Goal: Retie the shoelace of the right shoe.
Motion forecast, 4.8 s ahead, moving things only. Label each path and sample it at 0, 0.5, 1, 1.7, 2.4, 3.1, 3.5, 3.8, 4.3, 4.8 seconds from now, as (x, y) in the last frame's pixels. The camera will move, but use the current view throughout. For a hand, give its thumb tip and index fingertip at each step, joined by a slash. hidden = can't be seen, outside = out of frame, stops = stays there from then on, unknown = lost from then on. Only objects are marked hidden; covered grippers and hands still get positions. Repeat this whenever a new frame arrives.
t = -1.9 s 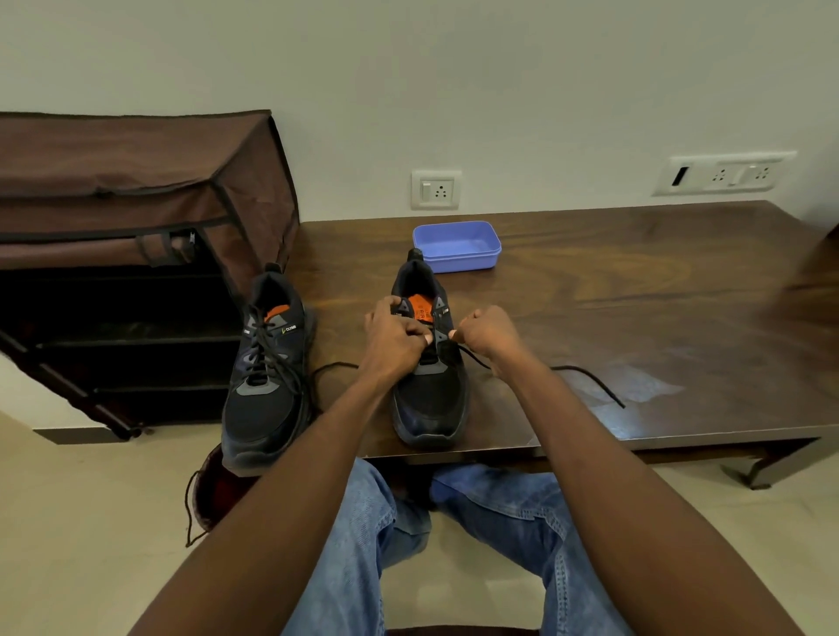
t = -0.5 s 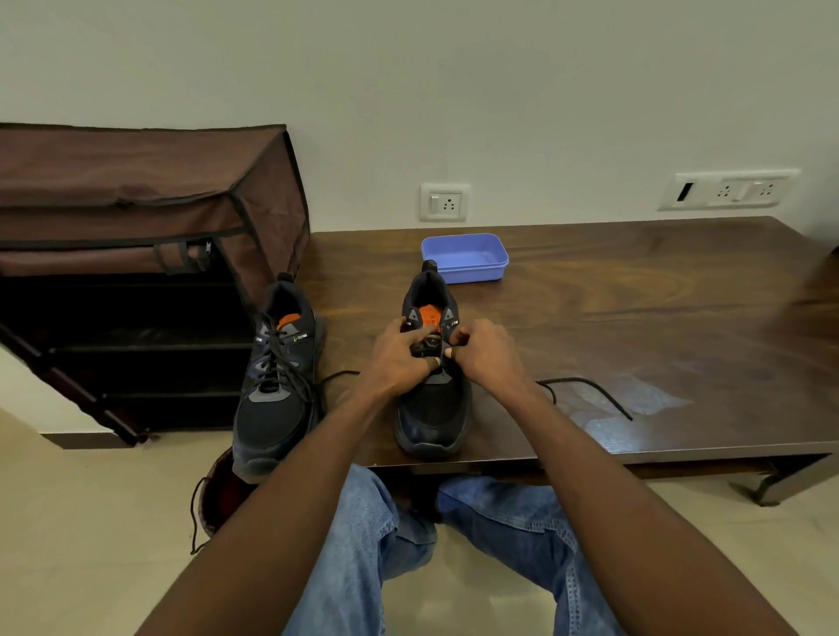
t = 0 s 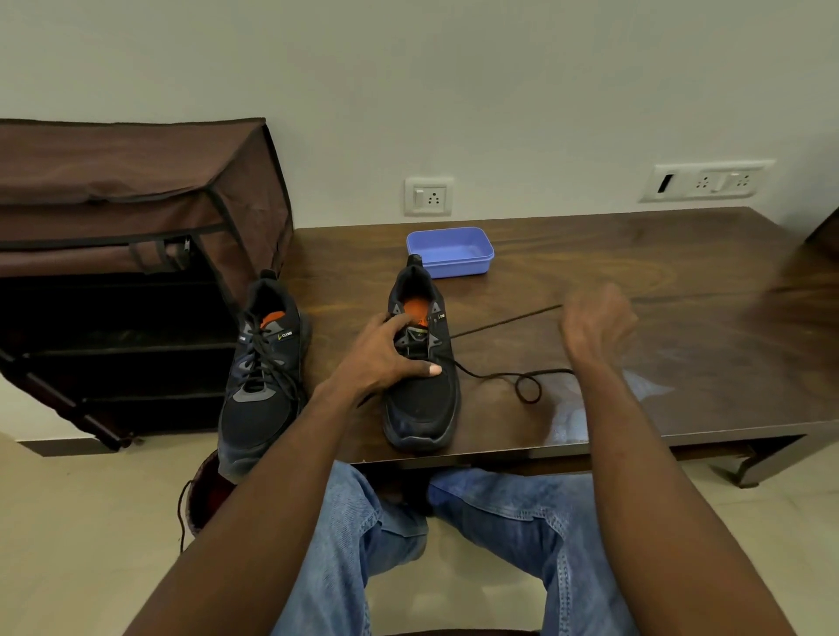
black shoelace: (505, 348) (476, 370) (502, 363) (500, 358) (509, 374) (465, 348) (470, 362) (471, 366) (475, 368) (477, 378)
left hand: (439, 370)/(414, 315) (438, 371)/(412, 312) (436, 370)/(411, 311) (438, 370)/(412, 312) (402, 333)/(392, 315) (416, 343)/(422, 356) (398, 335)/(401, 343) (399, 337)/(396, 344) (402, 331)/(397, 337) (401, 326)/(399, 337)
right hand: (586, 304)/(590, 313) (443, 348)/(447, 353) (562, 297)/(569, 293) (532, 320)/(527, 321) (460, 382)/(461, 379) (488, 316)/(486, 321) (455, 329)/(455, 315) (449, 329)/(445, 339) (443, 330)/(440, 323) (422, 332)/(414, 337)

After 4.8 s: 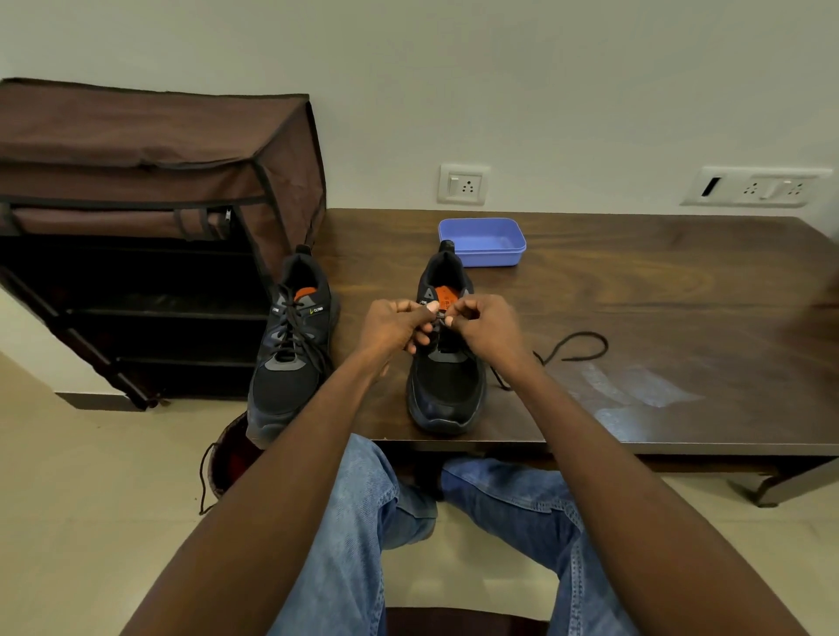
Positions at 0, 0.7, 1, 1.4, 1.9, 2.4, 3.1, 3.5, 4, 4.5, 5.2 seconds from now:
black shoelace: (505, 367) (529, 353) (530, 352) (530, 350) (529, 349) (443, 323) (414, 304) (439, 323) (417, 335) (433, 324) (446, 326)
left hand: (432, 309)/(430, 320) (419, 327)/(421, 328) (421, 328)/(422, 329) (422, 329)/(422, 328) (422, 326)/(424, 326) (395, 290)/(401, 290) (355, 275)/(364, 270) (428, 320)/(431, 322) (382, 293)/(383, 287) (422, 319)/(421, 332) (375, 307)/(370, 309)
right hand: (452, 317)/(444, 321) (453, 329)/(444, 338) (451, 330)/(442, 340) (446, 330)/(435, 331) (445, 327)/(437, 327) (457, 307)/(448, 304) (457, 306)/(450, 302) (461, 307)/(450, 304) (461, 308)/(451, 305) (455, 314)/(448, 305) (490, 324)/(485, 321)

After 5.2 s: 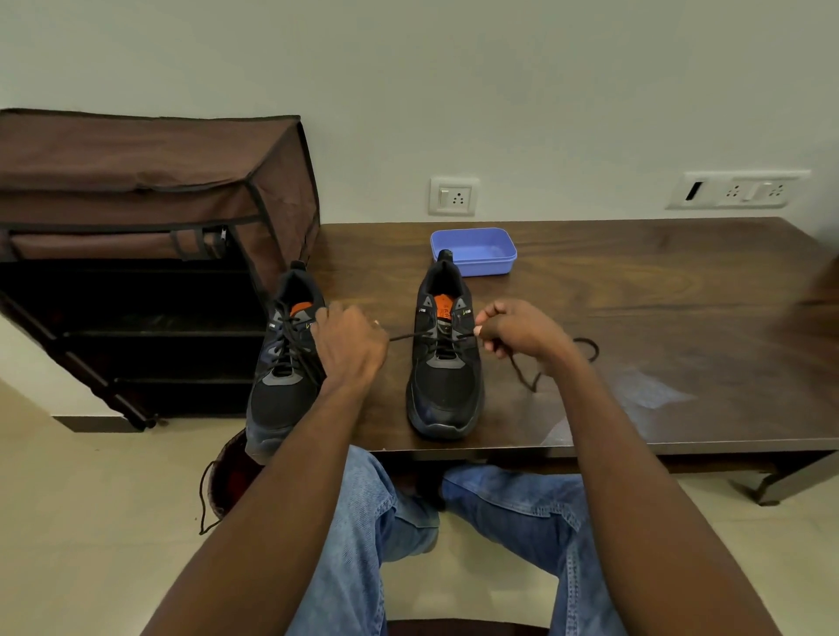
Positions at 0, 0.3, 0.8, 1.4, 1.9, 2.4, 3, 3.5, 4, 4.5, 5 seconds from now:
black shoelace: (439, 336) (474, 335) (461, 331) (448, 329) (442, 331) (440, 332) (436, 337) (433, 336) (431, 331) (408, 337) (395, 313)
left hand: (369, 319)/(364, 322) (460, 342)/(473, 331) (391, 312)/(394, 317) (426, 318)/(420, 323) (429, 318)/(426, 327) (422, 312)/(428, 321) (422, 327)/(426, 326) (421, 327)/(423, 318) (420, 313)/(425, 318) (364, 290)/(356, 279) (314, 291)/(318, 281)
right hand: (482, 332)/(477, 330) (476, 298)/(455, 283) (554, 322)/(561, 328) (467, 326)/(460, 337) (444, 320)/(438, 306) (462, 321)/(452, 328) (449, 325)/(440, 336) (441, 326)/(432, 327) (448, 315)/(437, 303) (459, 323)/(440, 310) (463, 325)/(441, 309)

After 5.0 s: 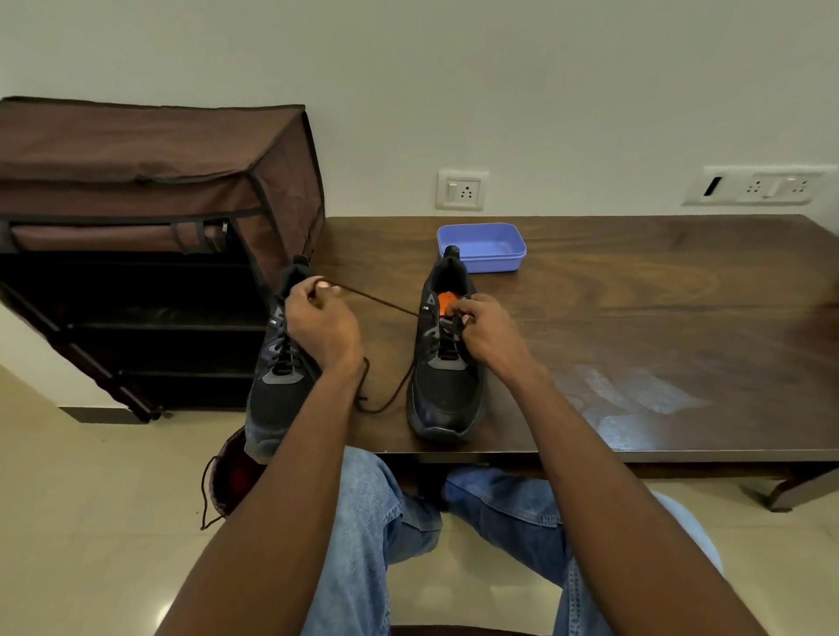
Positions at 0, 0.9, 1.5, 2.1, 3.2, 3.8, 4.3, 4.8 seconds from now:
black shoelace: (400, 312) (405, 340) (412, 341) (422, 341) (454, 325) (441, 329) (449, 339) (453, 335)
left hand: (316, 289)/(320, 278) (378, 308)/(367, 275) (414, 318)/(412, 317) (446, 366)/(442, 377) (439, 324)/(435, 286) (405, 310)/(413, 312) (455, 332)/(457, 320) (438, 315)/(439, 309)
right hand: (470, 325)/(447, 308) (464, 318)/(446, 311) (455, 315)/(448, 308) (439, 342)/(448, 353) (470, 319)/(473, 320) (477, 324)/(476, 324) (464, 327)/(472, 319) (477, 307)/(475, 317)

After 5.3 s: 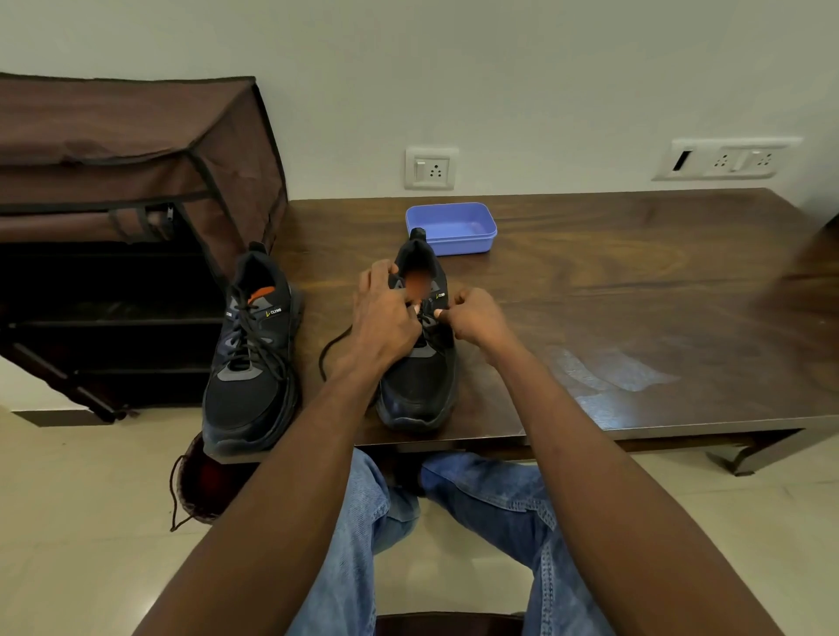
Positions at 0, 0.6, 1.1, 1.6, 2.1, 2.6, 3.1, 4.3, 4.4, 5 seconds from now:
black shoelace: (426, 321) (428, 320) (426, 321) (424, 320) (424, 319) (426, 316) (458, 315) (425, 327) (422, 327) (419, 320)
left hand: (412, 307)/(414, 300) (420, 302)/(421, 308) (415, 305)/(394, 280) (413, 307)/(414, 313) (420, 306)/(399, 279) (428, 327)/(405, 285) (430, 326)/(408, 288) (391, 317)/(390, 317) (388, 315)/(388, 323) (375, 303)/(367, 309)
right hand: (436, 311)/(445, 313) (434, 316)/(436, 314) (435, 315)/(434, 311) (431, 316)/(433, 314) (432, 315)/(431, 313) (439, 308)/(435, 320) (516, 287)/(528, 275) (438, 315)/(435, 322) (440, 315)/(436, 320) (447, 298)/(450, 304)

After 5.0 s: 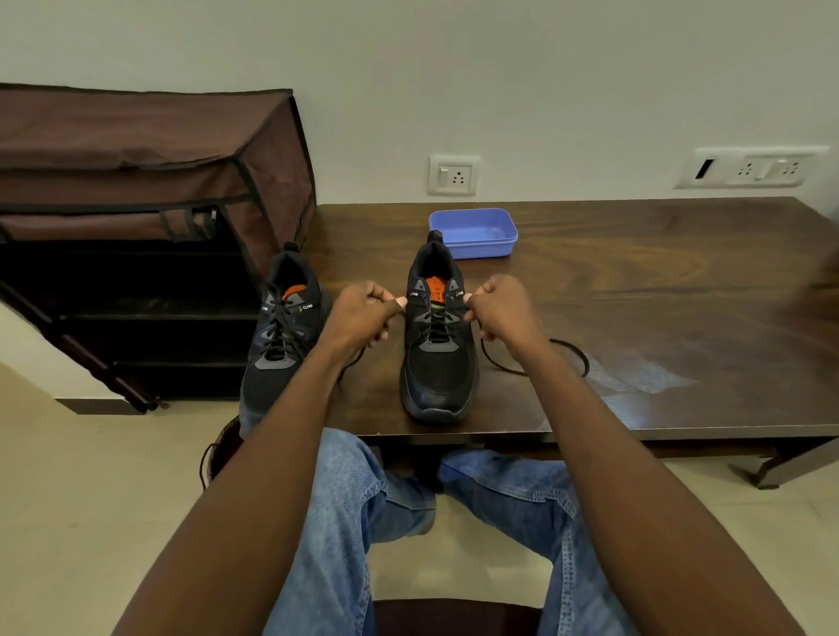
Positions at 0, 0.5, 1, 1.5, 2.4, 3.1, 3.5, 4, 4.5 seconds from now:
black shoelace: (443, 317) (426, 320) (441, 293) (445, 312) (453, 318) (470, 319) (464, 318) stops
left hand: (402, 301)/(394, 306) (404, 318)/(413, 300) (365, 299)/(366, 305) (431, 300)/(437, 299) (445, 314)/(450, 305) (428, 293)/(426, 287) (437, 298)/(441, 299) (451, 298)/(411, 277) (454, 312)/(435, 275)
right hand: (471, 297)/(473, 302) (441, 295)/(440, 289) (527, 263)/(521, 251) (450, 294)/(457, 298) (461, 302)/(459, 307) (474, 293)/(473, 298) (460, 307)/(458, 308) (457, 304)/(453, 302) (462, 300)/(451, 303)

